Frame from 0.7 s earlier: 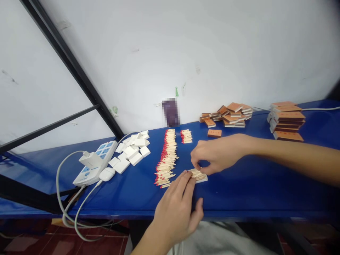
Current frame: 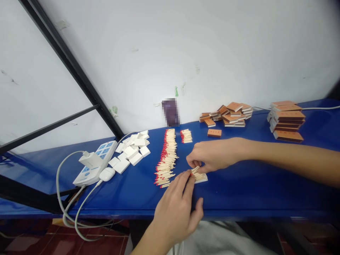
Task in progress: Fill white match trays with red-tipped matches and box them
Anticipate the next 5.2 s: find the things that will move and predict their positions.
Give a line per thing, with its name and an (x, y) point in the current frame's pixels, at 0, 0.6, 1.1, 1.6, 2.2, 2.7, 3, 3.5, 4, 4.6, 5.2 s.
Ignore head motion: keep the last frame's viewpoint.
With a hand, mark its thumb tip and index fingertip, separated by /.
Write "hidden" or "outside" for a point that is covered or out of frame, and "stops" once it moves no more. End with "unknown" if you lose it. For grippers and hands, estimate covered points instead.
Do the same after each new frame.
left hand: (198, 200)/(196, 176) (197, 201)/(199, 179) (197, 200)/(199, 180) (197, 201)/(198, 180) (198, 201)/(199, 179) (198, 200)/(199, 179) (197, 201)/(199, 187) (198, 203)/(195, 208) stops
right hand: (201, 173)/(198, 172) (200, 172)/(202, 175) (200, 172)/(200, 172) (201, 177)/(199, 173) (201, 175)/(201, 173) (200, 170)/(200, 169) (191, 144)/(190, 140) (190, 143)/(186, 139) (191, 143)/(186, 143) (191, 143)/(185, 144) (191, 145)/(185, 146)

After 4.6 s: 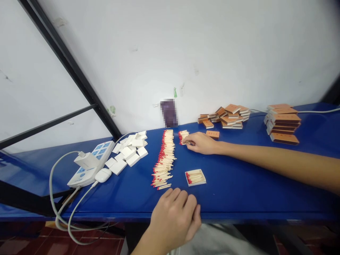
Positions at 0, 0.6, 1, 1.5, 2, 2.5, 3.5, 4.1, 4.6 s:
small bunch of red-tipped matches: (184, 144) (184, 144) (184, 145) (184, 145) (185, 145) (185, 146) (191, 154) (194, 154) (194, 155)
right hand: (189, 144)/(183, 145) (189, 146)/(183, 147) (188, 146)/(183, 146) (188, 145)/(183, 146) (188, 145)/(183, 145) (188, 145)/(185, 146) (194, 155)/(198, 155) (199, 158)/(202, 156) (198, 160)/(200, 157)

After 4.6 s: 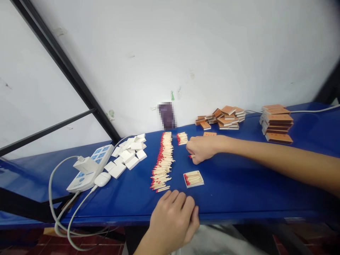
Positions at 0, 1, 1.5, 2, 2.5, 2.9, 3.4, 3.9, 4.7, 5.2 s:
orange matchbox sleeve: (210, 134) (210, 134) (210, 134) (210, 134) (208, 135) (208, 136) (209, 170) (213, 179) (204, 173) (202, 174)
small bunch of red-tipped matches: (192, 157) (192, 156) (192, 173) (191, 178) (193, 178) (194, 178) (195, 178) (195, 179) (190, 177) (190, 176)
left hand: (193, 206)/(191, 211) (193, 207)/(191, 211) (193, 207)/(191, 211) (193, 207)/(191, 212) (193, 207)/(196, 187) (193, 207)/(196, 190) (195, 208)/(198, 187) (196, 208)/(197, 185) (196, 208)/(195, 183) (193, 207)/(192, 180)
right hand: (195, 162)/(198, 159) (197, 162)/(198, 159) (199, 179)/(198, 177) (195, 181)/(199, 184) (204, 145)/(204, 145) (212, 142)/(211, 138) (219, 182)/(207, 167) (224, 194)/(212, 174) (211, 184)/(205, 171) (208, 183)/(203, 174)

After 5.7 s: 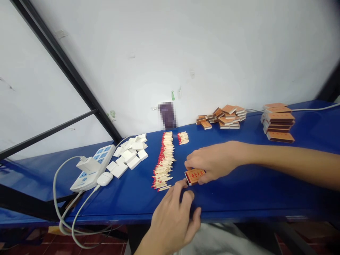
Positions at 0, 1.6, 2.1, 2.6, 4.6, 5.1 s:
orange matchbox sleeve: (195, 176) (282, 133) (281, 131) (281, 135) stops
white match tray: (142, 155) (142, 155) (142, 155) (143, 154) hidden (199, 176)
orange matchbox sleeve: (206, 125) (206, 125) (206, 125) (207, 124) (212, 133) (212, 133)
left hand: (194, 208)/(194, 199) (182, 203)/(186, 218) (166, 184)/(163, 191) (148, 153)/(146, 148) outside (212, 203)/(207, 187)
right hand: (201, 185)/(197, 175) (287, 139)/(287, 136) (286, 130)/(283, 127) (208, 138)/(201, 128) (186, 140)/(180, 137) (186, 141)/(183, 142)

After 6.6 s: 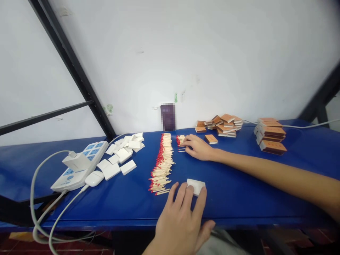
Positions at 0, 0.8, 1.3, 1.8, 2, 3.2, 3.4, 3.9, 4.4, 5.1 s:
left hand: (216, 224)/(207, 189) (206, 223)/(207, 202) (206, 223)/(208, 204) (206, 225)/(207, 206) (205, 224)/(207, 206) (209, 226)/(208, 199) stops
right hand: (187, 148)/(181, 149) (188, 146)/(183, 147) (187, 146)/(180, 142) (188, 147)/(179, 142) (187, 147)/(180, 145) (187, 147)/(182, 149) (188, 146)/(182, 148) (193, 148)/(182, 144) (187, 150)/(178, 149) (187, 149)/(180, 154)

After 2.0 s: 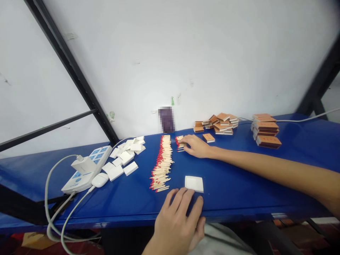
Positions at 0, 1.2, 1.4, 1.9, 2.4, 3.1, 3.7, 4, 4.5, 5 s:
right hand: (184, 147)/(178, 145) (184, 146)/(180, 149) (185, 146)/(179, 148) (190, 147)/(179, 144) (184, 149)/(176, 149) (185, 149)/(178, 153) (185, 147)/(178, 146) (183, 151)/(184, 152) stops

